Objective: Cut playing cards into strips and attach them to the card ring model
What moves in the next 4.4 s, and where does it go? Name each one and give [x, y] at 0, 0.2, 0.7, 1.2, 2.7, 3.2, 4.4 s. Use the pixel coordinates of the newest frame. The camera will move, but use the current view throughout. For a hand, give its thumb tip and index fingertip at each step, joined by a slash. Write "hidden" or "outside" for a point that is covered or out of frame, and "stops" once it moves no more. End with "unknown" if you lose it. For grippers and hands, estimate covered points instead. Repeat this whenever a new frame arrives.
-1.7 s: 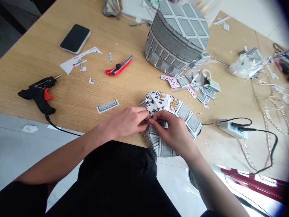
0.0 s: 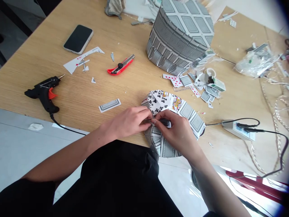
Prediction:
left hand: [149, 123]/[148, 123] [145, 124]/[144, 122] [145, 123]/[145, 123] [144, 123]/[143, 124] [142, 124]/[142, 123] [145, 123]/[145, 124] [141, 120]/[144, 117]

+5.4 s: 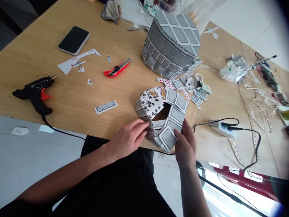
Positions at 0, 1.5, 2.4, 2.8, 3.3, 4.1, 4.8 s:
playing-card ring model: [163, 117] [166, 106] [163, 108] [162, 101] [169, 102] stops
left hand: [145, 133]/[152, 125] [136, 130]/[133, 136] [135, 123]/[132, 104] [133, 107]/[133, 89] [113, 110]/[110, 110] unknown
right hand: [175, 130]/[182, 118] [161, 129]/[159, 127] [166, 138]/[185, 125] [157, 126]/[180, 113] [165, 133]/[179, 126] unknown

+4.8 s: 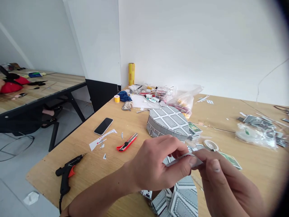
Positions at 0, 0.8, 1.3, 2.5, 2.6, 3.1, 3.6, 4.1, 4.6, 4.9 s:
cut playing-card strip: [186, 160] [190, 163] [203, 163] [203, 143] [203, 143] [199, 143] [199, 145] [202, 150] [200, 158] [197, 164]
left hand: [194, 163]/[188, 163] [190, 159]/[186, 163] [190, 158]/[196, 160] [187, 163]/[196, 157] [188, 164]/[197, 158] [185, 158]/[201, 154] [184, 156]/[199, 155] [187, 157]/[198, 154] [187, 155]/[197, 157] [187, 158]/[193, 160]
right hand: [201, 159]/[188, 162] [193, 157]/[188, 156] [201, 163]/[195, 155] [197, 164]/[199, 155] [197, 165]/[199, 156] [197, 163]/[199, 153] [199, 164]/[197, 157] [202, 168]/[200, 163] [199, 162]/[201, 159] [196, 163]/[198, 160]

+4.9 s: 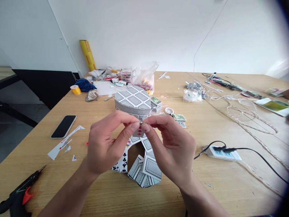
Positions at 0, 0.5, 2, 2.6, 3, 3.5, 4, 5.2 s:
cut playing-card strip: [140, 128] [142, 119] [138, 115] [140, 109] [141, 109] [139, 122] [140, 121] [141, 125]
left hand: [138, 126]/[141, 126] [132, 123]/[138, 114] [138, 120]/[133, 124] [138, 122]/[140, 120] [139, 126]/[142, 122] [136, 121]/[137, 117] [138, 125]/[145, 118] [139, 127]/[143, 124]
right hand: [145, 127]/[144, 124] [146, 123]/[143, 119] [141, 124]/[143, 120] [141, 125]/[144, 119] [143, 126]/[144, 121] [141, 127]/[140, 119] [145, 126]/[142, 115] [147, 127]/[142, 124]

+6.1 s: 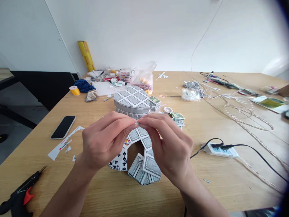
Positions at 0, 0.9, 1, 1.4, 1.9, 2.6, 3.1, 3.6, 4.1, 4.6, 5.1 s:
cut playing-card strip: [137, 122] [139, 124] [139, 126] [131, 123] [134, 118] [135, 114] [135, 143] [129, 203] [134, 189] [135, 188] [137, 183]
left hand: [133, 126]/[140, 124] [134, 127]/[139, 127] [134, 126]/[138, 126] [125, 113]/[126, 118] [125, 110]/[125, 117] [138, 122]/[131, 104] [139, 157]/[134, 124] [133, 216]/[129, 186] [137, 192]/[134, 182] [136, 191]/[136, 181] [137, 187]/[138, 177]
right hand: [147, 127]/[138, 125] [145, 128]/[139, 127] [143, 126]/[139, 125] [128, 138]/[131, 133] [138, 125]/[137, 118] [140, 119]/[144, 123] [139, 156]/[141, 162] [153, 150]/[151, 150] [157, 149]/[156, 149] stops

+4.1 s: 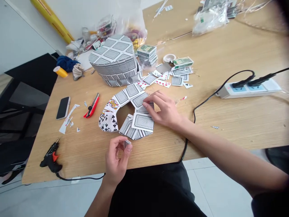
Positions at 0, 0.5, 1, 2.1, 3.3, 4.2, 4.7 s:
playing-card ring model: [127, 112] [127, 112] [127, 112] [127, 112] [127, 112] [129, 124] [144, 123]
cut playing-card strip: [127, 144] [127, 144] [129, 140] [130, 142] [132, 153] [124, 141] [120, 135]
left hand: [129, 146]/[125, 139] [128, 146]/[124, 138] [130, 142]/[126, 134] [131, 143]/[128, 137] [108, 138]/[101, 122] [112, 144]/[107, 136] [128, 147]/[132, 140]
right hand: [144, 105]/[145, 105] [145, 106]/[146, 106] [145, 106]/[145, 106] [145, 106]/[145, 106] [157, 129]/[156, 118] [168, 159]/[147, 131] [127, 142]/[114, 128]

